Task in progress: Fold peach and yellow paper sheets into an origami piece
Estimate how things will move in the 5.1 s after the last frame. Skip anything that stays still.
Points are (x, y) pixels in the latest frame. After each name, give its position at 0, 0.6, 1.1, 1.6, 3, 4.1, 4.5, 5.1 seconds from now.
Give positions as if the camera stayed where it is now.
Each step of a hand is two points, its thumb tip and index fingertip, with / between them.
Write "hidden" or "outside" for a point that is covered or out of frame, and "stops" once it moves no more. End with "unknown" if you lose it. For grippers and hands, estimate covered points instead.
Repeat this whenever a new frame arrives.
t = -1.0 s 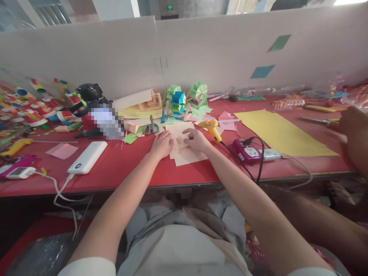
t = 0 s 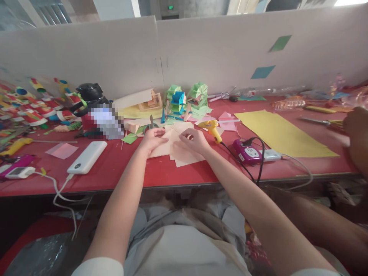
peach paper sheet: (170, 143) (176, 132) (171, 127) (179, 133) (175, 129) (174, 136) (177, 144) (177, 149)
left hand: (170, 140)/(166, 131) (180, 145)/(173, 123) (168, 129)/(165, 125) (177, 137)/(178, 134) (168, 129)/(165, 127) (177, 138)/(169, 126) (180, 137)/(176, 129) (180, 135)/(177, 130)
right hand: (180, 136)/(180, 138) (182, 129)/(191, 136) (185, 127)/(190, 133) (190, 123)/(187, 129) (184, 129)/(187, 132) (191, 120)/(187, 122) (180, 130)/(183, 136) (179, 132)/(181, 139)

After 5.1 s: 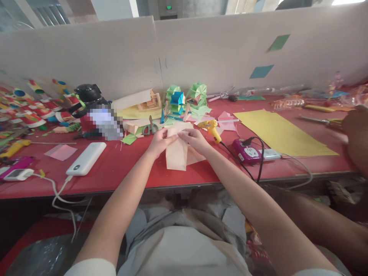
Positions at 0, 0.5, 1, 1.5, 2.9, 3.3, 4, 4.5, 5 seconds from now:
peach paper sheet: (177, 150) (175, 150) (174, 150) (177, 151) (179, 151) (180, 151) (184, 152) (184, 154) (184, 150)
right hand: (178, 132)/(181, 139) (177, 133)/(182, 140) (178, 132)/(179, 135) (178, 132)/(177, 135) (178, 135)/(175, 131) (178, 135)/(175, 132) (178, 134)/(176, 134) (178, 134)/(177, 136) (181, 131)/(182, 132)

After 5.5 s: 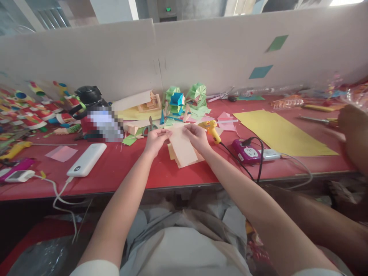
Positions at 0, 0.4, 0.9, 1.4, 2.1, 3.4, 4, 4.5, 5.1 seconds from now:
peach paper sheet: (182, 146) (181, 143) (182, 140) (180, 138) (181, 134) (175, 143) (173, 145) (175, 134) (175, 139)
left hand: (174, 132)/(171, 132) (176, 133)/(173, 133) (180, 138)/(175, 137) (179, 138)/(175, 136) (175, 136)/(174, 139) (172, 138)/(171, 140) (172, 137)/(174, 138) (155, 134)/(156, 136) (175, 133)/(175, 135)
right hand: (184, 128)/(184, 130) (186, 126)/(185, 127) (189, 124)/(188, 125) (190, 123)/(190, 123) (194, 120)/(193, 121) (182, 134)/(182, 136) (179, 135)/(177, 136) (188, 127)/(186, 128) (181, 134)/(179, 135)

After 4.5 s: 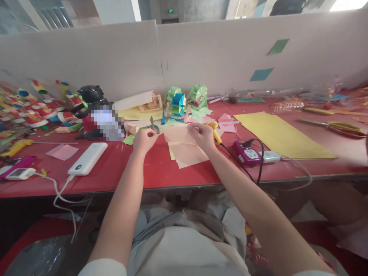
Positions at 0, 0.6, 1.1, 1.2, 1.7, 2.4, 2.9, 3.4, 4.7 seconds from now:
peach paper sheet: (177, 134) (176, 140) (162, 130) (165, 127) (178, 146) (173, 145) (173, 143) (176, 142) (178, 147)
left hand: (156, 135)/(157, 136) (176, 134)/(176, 136) (156, 126)/(159, 128) (157, 124)/(159, 127) (176, 135)/(174, 134) (171, 133)/(172, 132) (175, 135)/(170, 130) (176, 134)/(173, 132) (181, 140)/(178, 139)
right hand: (189, 128)/(187, 129) (183, 135)/(180, 135) (190, 128)/(190, 129) (187, 127)/(187, 127) (179, 136)/(177, 137) (181, 137)/(175, 134) (184, 135)/(176, 133) (179, 135)/(179, 135) (180, 132)/(181, 137)

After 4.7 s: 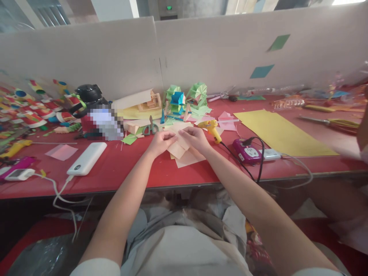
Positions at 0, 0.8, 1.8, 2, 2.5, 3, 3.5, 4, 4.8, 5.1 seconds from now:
peach paper sheet: (178, 146) (177, 139) (178, 137) (172, 137) (176, 144) (176, 141) (175, 139) (175, 141) (174, 142) (176, 145)
left hand: (180, 138)/(178, 138) (175, 134)/(171, 133) (175, 133)/(173, 130) (170, 131)/(169, 130) (177, 135)/(175, 135) (175, 131)/(175, 136) (181, 143)/(175, 132) (176, 135)/(174, 131) (175, 134)/(173, 133) (178, 137)/(175, 136)
right hand: (179, 131)/(180, 136) (180, 132)/(181, 133) (176, 142)/(179, 137) (178, 136)/(176, 132) (178, 135)/(179, 137) stops

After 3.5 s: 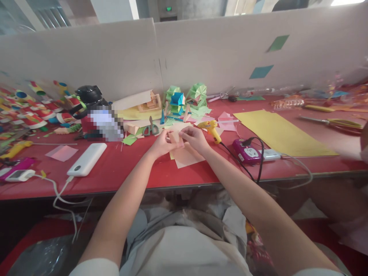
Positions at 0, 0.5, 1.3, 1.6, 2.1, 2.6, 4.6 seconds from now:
left hand: (181, 143)/(175, 132) (176, 135)/(174, 131) (175, 135)/(173, 134) (177, 137)/(175, 137) (177, 136)/(175, 136) (175, 135)/(173, 138) (175, 133)/(173, 131)

